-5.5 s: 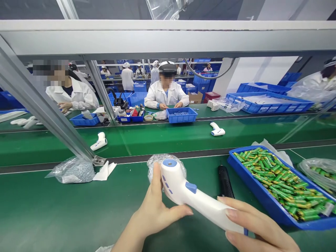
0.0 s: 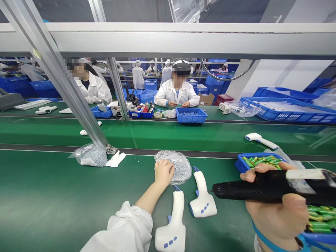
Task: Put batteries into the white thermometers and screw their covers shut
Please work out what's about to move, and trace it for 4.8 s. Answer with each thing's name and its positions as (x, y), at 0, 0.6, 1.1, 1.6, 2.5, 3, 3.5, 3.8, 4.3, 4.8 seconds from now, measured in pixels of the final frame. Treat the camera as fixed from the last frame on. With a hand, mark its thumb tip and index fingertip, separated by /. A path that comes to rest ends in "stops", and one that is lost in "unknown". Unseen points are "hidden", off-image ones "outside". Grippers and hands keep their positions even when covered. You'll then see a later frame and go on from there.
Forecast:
black electric screwdriver: (276, 187) (280, 202) (275, 200) (264, 193) (212, 155) (230, 157) (252, 165) (253, 166) (219, 156) (211, 155)
left hand: (172, 165)/(175, 167) (195, 193)/(197, 181) (196, 195)/(201, 182) (195, 193)/(198, 178) (201, 223)/(204, 204) (197, 198)/(194, 190) (190, 182)/(192, 184) (189, 182)/(192, 185) (205, 220)/(204, 203) (203, 220)/(201, 208)
right hand: (297, 194)/(282, 167) outside/(276, 174) outside/(268, 173) (314, 229)/(253, 169) (209, 157)/(204, 142) (238, 159)/(219, 141) (276, 172)/(237, 144) (284, 176)/(238, 145) (220, 159)/(212, 141) (209, 155)/(204, 141)

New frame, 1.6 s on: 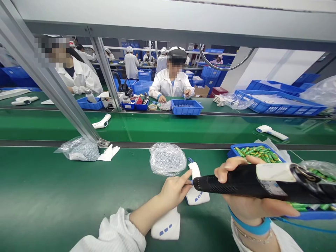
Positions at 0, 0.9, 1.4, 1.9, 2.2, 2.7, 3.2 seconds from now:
black electric screwdriver: (257, 182) (207, 146) (225, 149) (247, 155) (248, 157) (214, 147) (206, 146)
left hand: (190, 184)/(193, 169) (195, 209)/(198, 193) (191, 188)/(189, 180) (186, 173)/(187, 175) (184, 173)/(187, 176) (199, 208)/(198, 192) (197, 208)/(195, 196)
right hand: (317, 220)/(253, 160) (206, 149)/(201, 134) (236, 150)/(216, 132) (279, 163)/(236, 134) (288, 167)/(238, 136) (217, 151)/(209, 132) (206, 146)/(201, 132)

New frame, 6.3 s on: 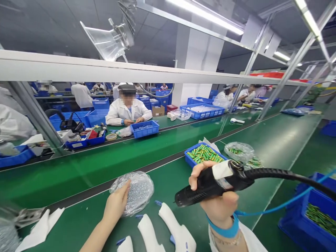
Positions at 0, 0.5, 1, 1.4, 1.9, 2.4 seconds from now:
black electric screwdriver: (213, 183) (210, 183) (201, 195) (193, 206) (189, 209) (177, 205)
white thermometer: (151, 238) (151, 238) (151, 238) (151, 238) (151, 238) outside
left hand: (127, 188)/(130, 181) (126, 188)/(132, 187) (156, 225)/(146, 233) (156, 226)/(148, 236) (154, 226)/(149, 237) outside

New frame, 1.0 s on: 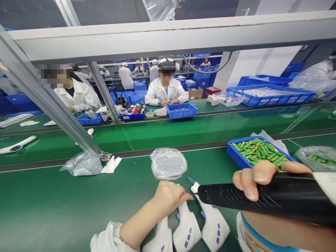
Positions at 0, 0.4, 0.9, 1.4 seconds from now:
black electric screwdriver: (278, 190) (260, 197) (253, 198) (235, 187)
left hand: (193, 195)/(180, 197) (193, 196)/(182, 199) (190, 195)/(182, 200) (195, 219)/(181, 213)

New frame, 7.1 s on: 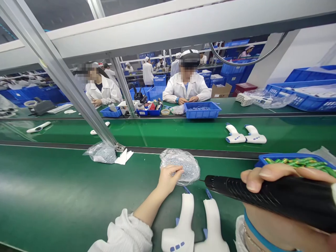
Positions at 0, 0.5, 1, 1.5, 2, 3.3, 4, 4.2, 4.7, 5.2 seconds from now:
black electric screwdriver: (281, 196) (273, 194) (272, 191) (264, 189) (256, 189) (222, 180) (218, 184) (276, 203) (268, 213) (270, 215)
white thermometer: (213, 230) (213, 230) (213, 230) (213, 230) (213, 230) (216, 241) (216, 242) stops
left hand: (183, 168)/(185, 169) (192, 178)/(195, 178) (181, 168)/(184, 165) (195, 179)/(197, 181) (194, 179)/(198, 181) outside (209, 251)/(207, 237) (187, 179)/(188, 177) (184, 171)/(185, 168) (182, 167)/(186, 169)

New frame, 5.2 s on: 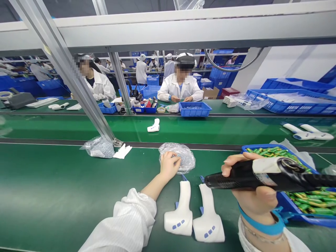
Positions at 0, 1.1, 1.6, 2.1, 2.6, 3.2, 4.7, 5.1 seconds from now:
black electric screwdriver: (255, 175) (269, 189) (225, 164) (185, 159) (182, 159) (181, 158) hidden hidden
white thermometer: (181, 211) (181, 211) (183, 212) (184, 214) (184, 215) (182, 212) (201, 124) (201, 124)
white thermometer: (154, 127) (154, 127) (154, 127) (154, 127) (154, 127) (154, 127) (232, 119) (254, 148)
left hand: (180, 159)/(183, 161) (190, 174)/(191, 180) (181, 203)/(180, 193) (186, 247)/(184, 217) (184, 241)/(185, 219) (184, 239)/(185, 219) (218, 131)/(215, 127) (203, 167)/(209, 158)

